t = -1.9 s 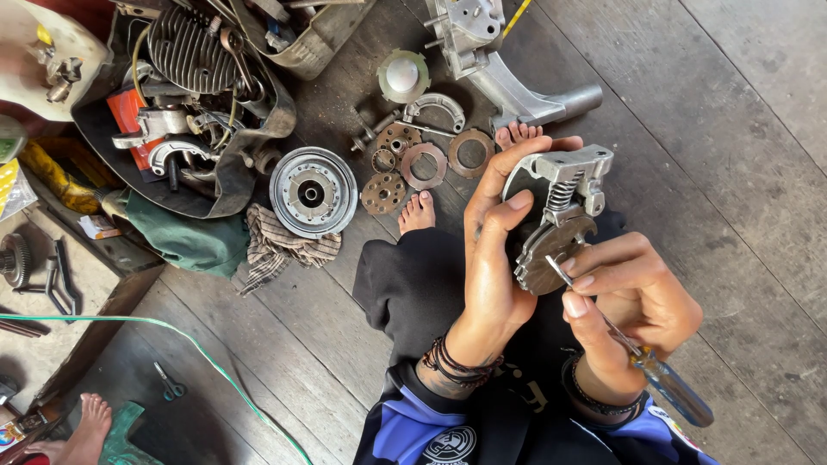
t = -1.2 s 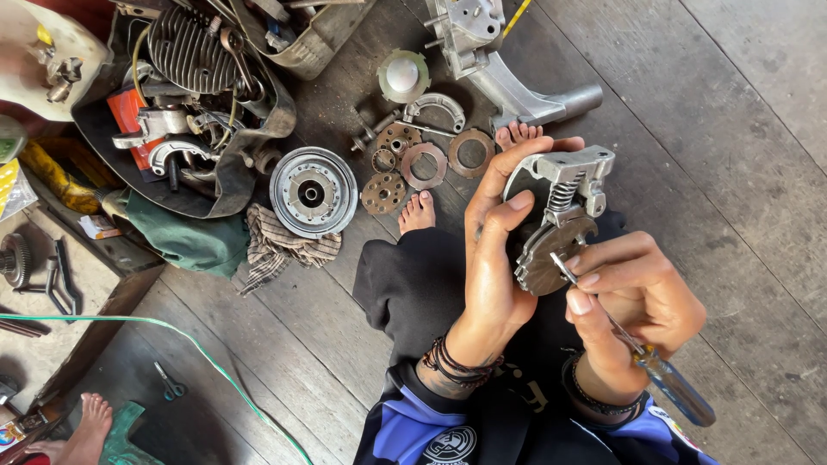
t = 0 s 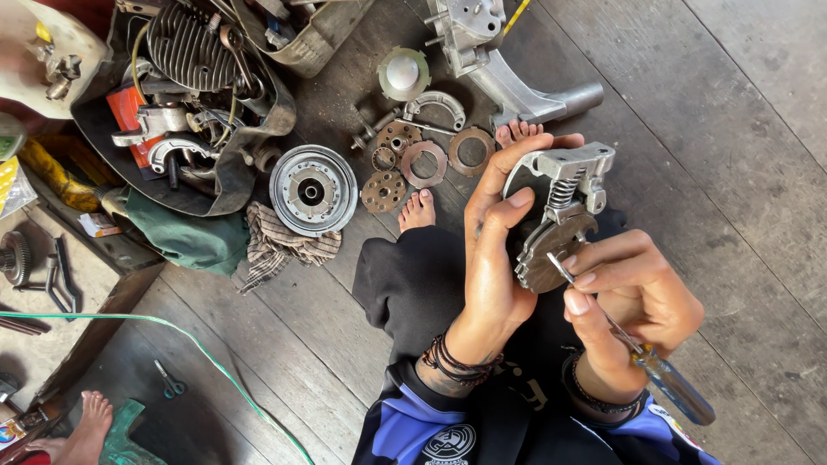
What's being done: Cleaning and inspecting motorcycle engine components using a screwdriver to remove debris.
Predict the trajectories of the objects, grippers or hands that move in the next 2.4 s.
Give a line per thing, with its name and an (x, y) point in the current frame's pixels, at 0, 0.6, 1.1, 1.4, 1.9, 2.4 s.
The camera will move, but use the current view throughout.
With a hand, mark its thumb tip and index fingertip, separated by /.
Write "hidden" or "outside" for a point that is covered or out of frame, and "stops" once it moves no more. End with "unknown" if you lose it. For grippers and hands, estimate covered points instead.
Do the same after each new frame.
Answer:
left hand: (528, 202)/(550, 142) (526, 205)/(551, 141) (528, 205)/(551, 141) (528, 206)/(554, 143) (528, 204)/(552, 141) (509, 192)/(545, 139)

